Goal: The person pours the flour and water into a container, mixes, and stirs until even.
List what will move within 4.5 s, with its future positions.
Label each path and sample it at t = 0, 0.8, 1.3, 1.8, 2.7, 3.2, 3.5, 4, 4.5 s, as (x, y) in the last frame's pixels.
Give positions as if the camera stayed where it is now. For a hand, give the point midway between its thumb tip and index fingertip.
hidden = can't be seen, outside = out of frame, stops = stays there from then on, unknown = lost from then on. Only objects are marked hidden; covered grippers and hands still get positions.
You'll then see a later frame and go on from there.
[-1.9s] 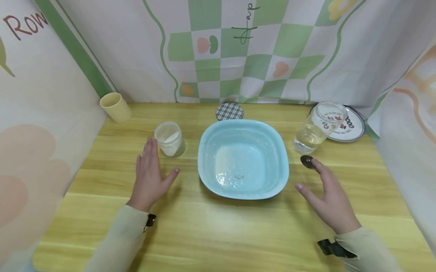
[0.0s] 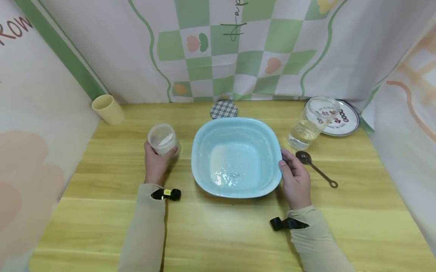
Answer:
small clear jar of flour: (163, 141) (155, 146) (168, 146) (184, 146) (181, 144) (179, 146) (178, 147) (180, 144) (192, 149)
left hand: (174, 142) (165, 147) (177, 148) (194, 149) (187, 146) (185, 149) (183, 151) (182, 147) (196, 147)

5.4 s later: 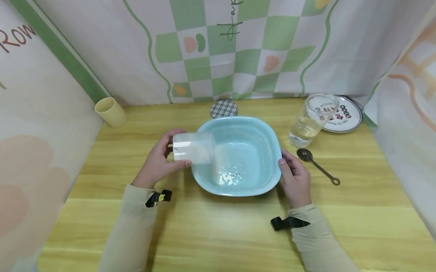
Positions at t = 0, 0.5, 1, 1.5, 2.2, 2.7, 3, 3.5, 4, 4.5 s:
small clear jar of flour: (193, 148) (196, 150) (192, 146) (197, 152) (200, 152) (205, 143) (207, 140) (218, 146) (224, 142) (225, 144)
left hand: (197, 148) (198, 145) (195, 143) (198, 146) (201, 147) (208, 143) (213, 143) (222, 144) (226, 140) (229, 142)

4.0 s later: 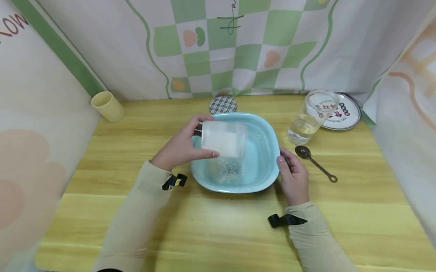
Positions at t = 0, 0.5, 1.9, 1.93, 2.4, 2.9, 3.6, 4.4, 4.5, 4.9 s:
small clear jar of flour: (223, 139) (225, 141) (216, 146) (216, 146) (204, 144) (188, 140) (164, 140) (170, 146) (169, 147) (166, 149)
left hand: (226, 137) (228, 139) (217, 139) (216, 140) (206, 141) (193, 143) (173, 144) (177, 151) (177, 152) (175, 154)

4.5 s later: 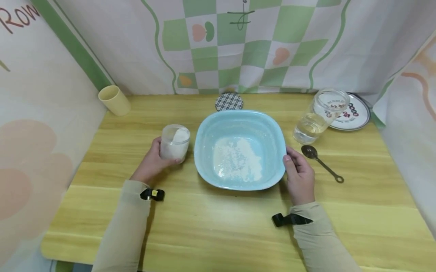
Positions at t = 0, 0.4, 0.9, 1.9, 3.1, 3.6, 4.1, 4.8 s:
small clear jar of flour: (175, 143) (172, 145) (170, 142) (170, 141) (166, 137) stops
left hand: (182, 148) (181, 150) (180, 146) (181, 145) (171, 152) (187, 153) (201, 149) (194, 143)
right hand: (295, 150) (295, 151) (294, 151) (294, 151) (296, 150) (302, 148) (305, 149) (309, 149)

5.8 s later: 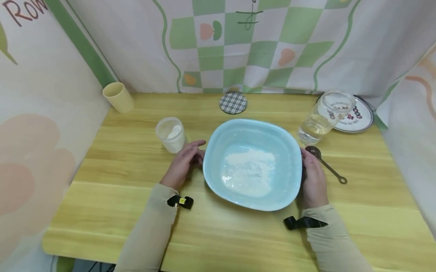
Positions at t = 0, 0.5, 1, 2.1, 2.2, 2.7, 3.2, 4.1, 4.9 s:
light blue plastic basin: (253, 164) (244, 164) stops
tall clear jar of water: (326, 118) (326, 118) (326, 118) (325, 119) (324, 121) (326, 124) (317, 134) (306, 145) (304, 141)
right hand: (311, 150) (307, 149) (334, 137) (331, 113) (330, 114) (329, 117) (319, 129) (310, 146) (307, 144)

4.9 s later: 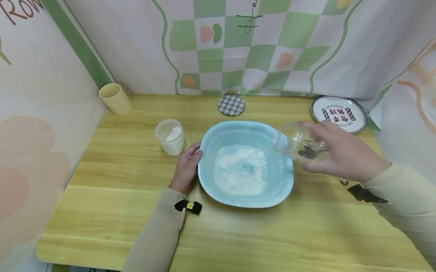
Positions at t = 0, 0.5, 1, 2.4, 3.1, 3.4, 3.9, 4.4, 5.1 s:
tall clear jar of water: (304, 144) (305, 146) (304, 147) (318, 121) stops
right hand: (307, 146) (308, 148) (307, 148) (325, 112) (333, 128) (329, 143) (331, 158) (341, 168) (346, 178)

